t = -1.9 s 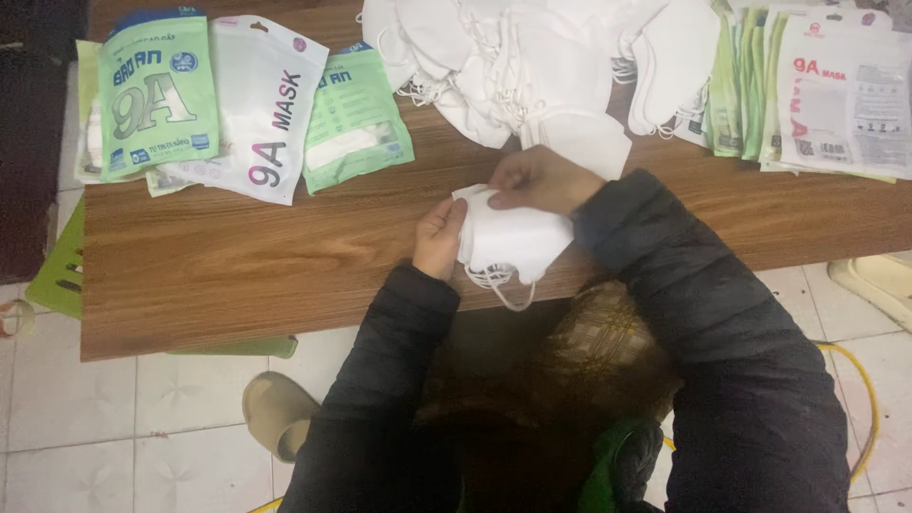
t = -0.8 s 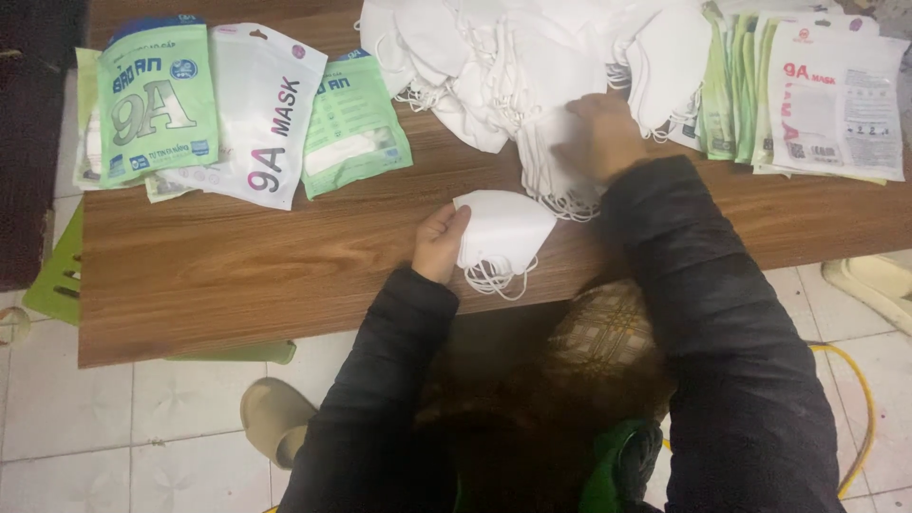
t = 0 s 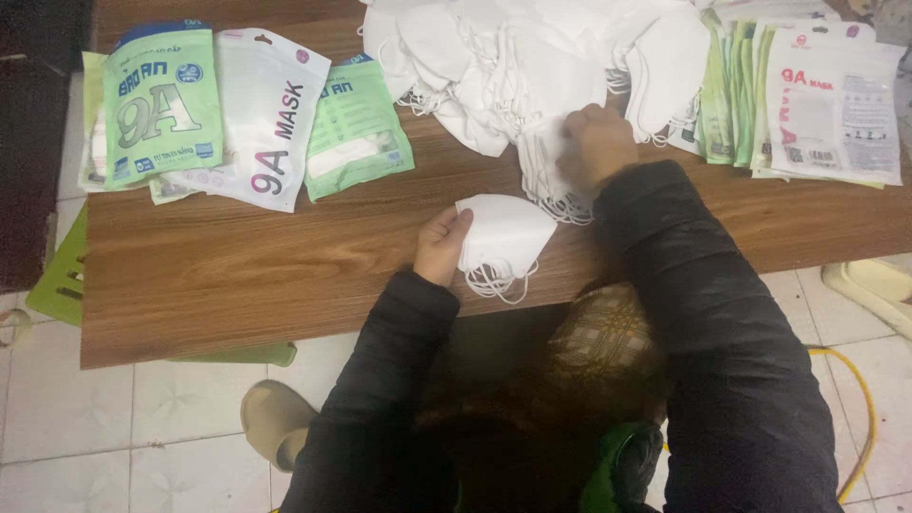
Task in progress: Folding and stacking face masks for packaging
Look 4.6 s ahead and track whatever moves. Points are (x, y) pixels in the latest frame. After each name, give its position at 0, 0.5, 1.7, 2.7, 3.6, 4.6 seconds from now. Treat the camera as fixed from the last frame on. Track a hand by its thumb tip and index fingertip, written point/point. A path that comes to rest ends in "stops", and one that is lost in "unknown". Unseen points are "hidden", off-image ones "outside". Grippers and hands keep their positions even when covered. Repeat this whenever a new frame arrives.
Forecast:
white folded face mask: (556, 157) (542, 156) (508, 232) hidden hidden hidden
white folded face mask: hidden hidden hidden (555, 163) (544, 133) (511, 221)
right hand: (566, 157)/(567, 134) (558, 109)/(564, 112) (496, 172)/(498, 165) (569, 158)/(576, 130) (573, 103)/(576, 100) (509, 196)/(515, 186)

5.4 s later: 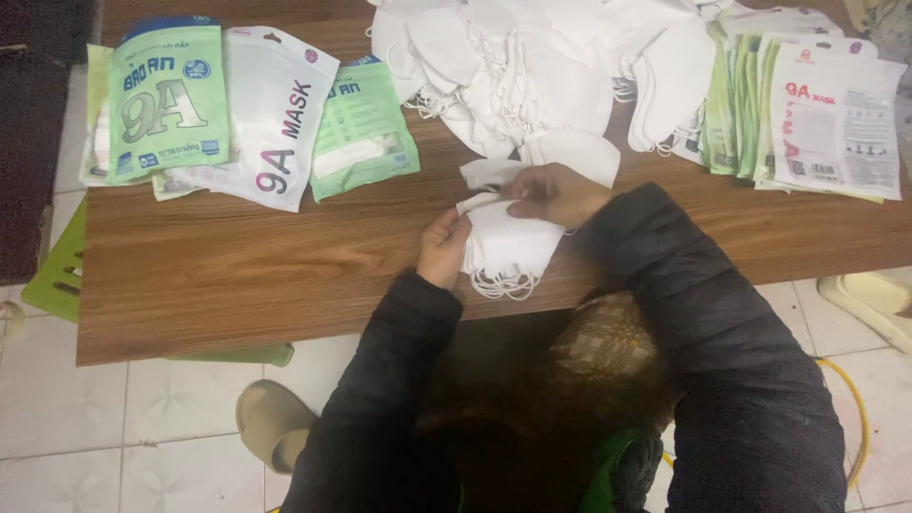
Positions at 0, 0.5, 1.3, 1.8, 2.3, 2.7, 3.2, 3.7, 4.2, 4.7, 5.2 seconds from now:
stack of white face masks: (507, 248) (503, 250) (507, 242) (519, 274) (517, 272) (504, 239) stops
white folded face mask: (513, 235) (515, 203) (508, 230) hidden hidden hidden hidden hidden hidden hidden hidden
white folded face mask: (489, 174) (489, 174) (489, 174) (489, 174) (490, 156) (506, 125) (500, 218) (500, 224) hidden hidden hidden
left hand: (469, 213)/(475, 205) (472, 210)/(478, 205) (472, 212)/(476, 205) (505, 247)/(507, 234) (503, 242)/(506, 232) (477, 216)/(477, 206) (466, 211)/(467, 201) (475, 216)/(472, 205) stops
right hand: (509, 209)/(508, 202) (513, 167)/(519, 155) (505, 200)/(509, 194) (517, 181)/(514, 161) (518, 170)/(510, 160) (548, 119)/(542, 112) (527, 205)/(525, 201) (520, 210)/(525, 206) (575, 175)/(590, 138) (601, 155)/(605, 128) (576, 155)/(569, 139)

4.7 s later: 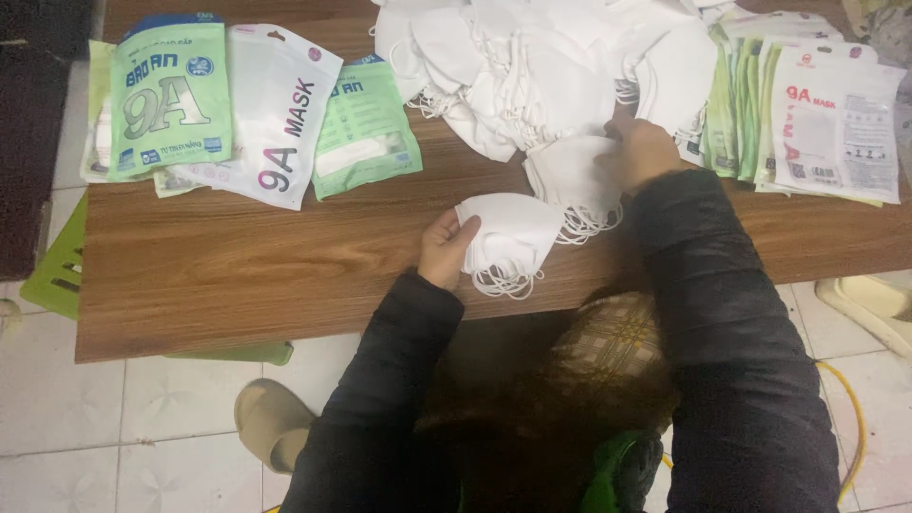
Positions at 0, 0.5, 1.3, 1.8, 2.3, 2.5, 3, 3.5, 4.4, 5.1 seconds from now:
white folded face mask: (573, 175) (568, 177) (520, 216) (520, 194) (559, 166) (555, 185) (514, 215) (512, 206) (501, 223) hidden
left hand: (479, 216)/(478, 207) (478, 217)/(476, 207) (484, 217)/(481, 205) (476, 216)/(474, 206) (476, 215)/(474, 203) (475, 214)/(474, 203) (477, 216)/(476, 206) (477, 213)/(476, 202) (471, 216)/(457, 194) (472, 221)/(458, 194)
right hand: (604, 157)/(608, 130) (580, 158)/(572, 141) (513, 195)/(513, 164) (549, 160)/(547, 156) (583, 129)/(574, 118) (541, 167)/(532, 164) (509, 201)/(512, 157) (519, 174)/(518, 172) (509, 196)/(510, 179) (501, 213)/(498, 187)

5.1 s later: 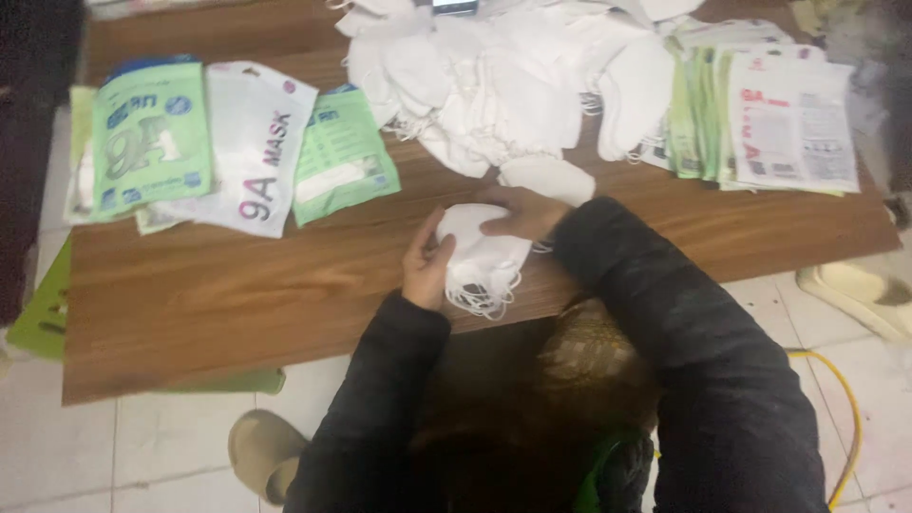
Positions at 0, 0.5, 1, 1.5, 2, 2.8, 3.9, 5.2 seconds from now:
stack of white face masks: (483, 251) (481, 254) (475, 262) (452, 269) (447, 260) (449, 255) stops
left hand: (452, 237)/(436, 211) (474, 276)/(402, 221) (487, 289)/(424, 248) (460, 282)/(446, 260) (452, 273)/(437, 257) (452, 271)/(438, 257) (440, 232)/(453, 216) (432, 234)/(445, 217)
right hand: (477, 226)/(474, 202) (479, 232)/(464, 210) (472, 234)/(456, 211) (475, 219)/(457, 205) (480, 267)/(445, 212) (460, 238)/(453, 220) (471, 226)/(454, 198) (472, 215)/(451, 195)

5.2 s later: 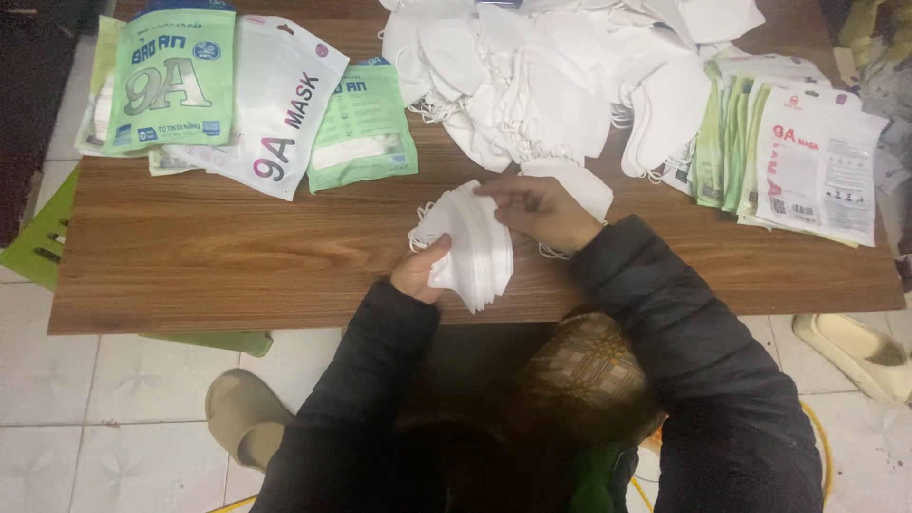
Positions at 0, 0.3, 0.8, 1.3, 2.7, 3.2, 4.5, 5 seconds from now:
left hand: (452, 226)/(467, 211) (455, 226)/(469, 209) (457, 231)/(469, 213) (457, 232)/(471, 215) (462, 239)/(472, 216) (462, 238)/(469, 217) (474, 235)/(480, 215) (461, 229)/(460, 201)
right hand: (496, 213)/(477, 189) (487, 218)/(477, 199) (489, 207)/(480, 176) (490, 211)/(478, 184) (488, 215)/(478, 195) (484, 222)/(474, 201) (476, 232)/(466, 177) (517, 175)/(516, 154)

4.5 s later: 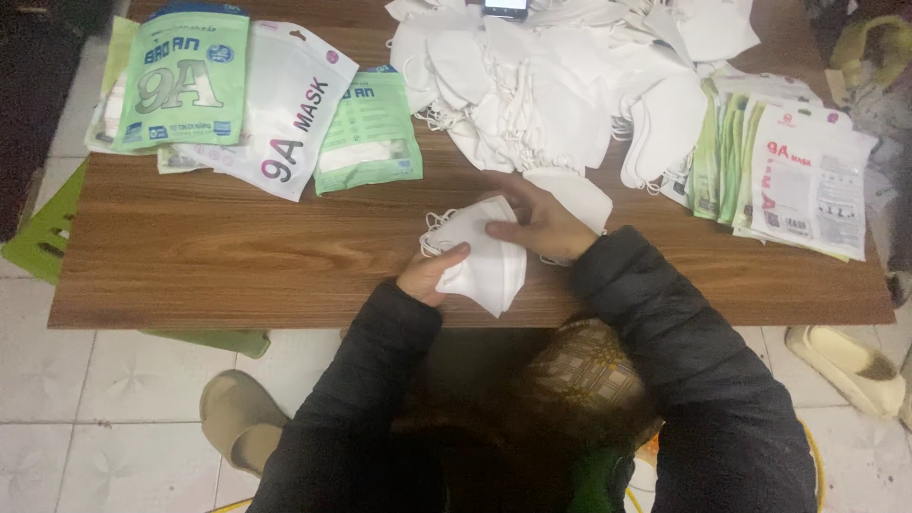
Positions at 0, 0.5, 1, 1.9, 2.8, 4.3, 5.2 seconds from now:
stack of white face masks: (477, 254) (462, 241) (470, 238) (474, 241) (346, 269) (527, 181) (474, 228)
white 9A mask pouch with red lettering: (808, 180) (808, 180) (808, 180) (826, 176) (469, 248) (423, 240) (387, 258)
left hand: (478, 238)/(483, 218) (465, 231)/(464, 204) (468, 241)/(466, 213) (469, 244)/(472, 218) (329, 280)/(346, 250) (496, 253)/(464, 205) (436, 255)/(431, 242)
right hand: (480, 235)/(471, 181) (521, 180)/(520, 160) (724, 152)/(745, 136) (762, 225)/(778, 209) (434, 192)/(445, 163) (539, 188)/(549, 164) (474, 238)/(471, 209)

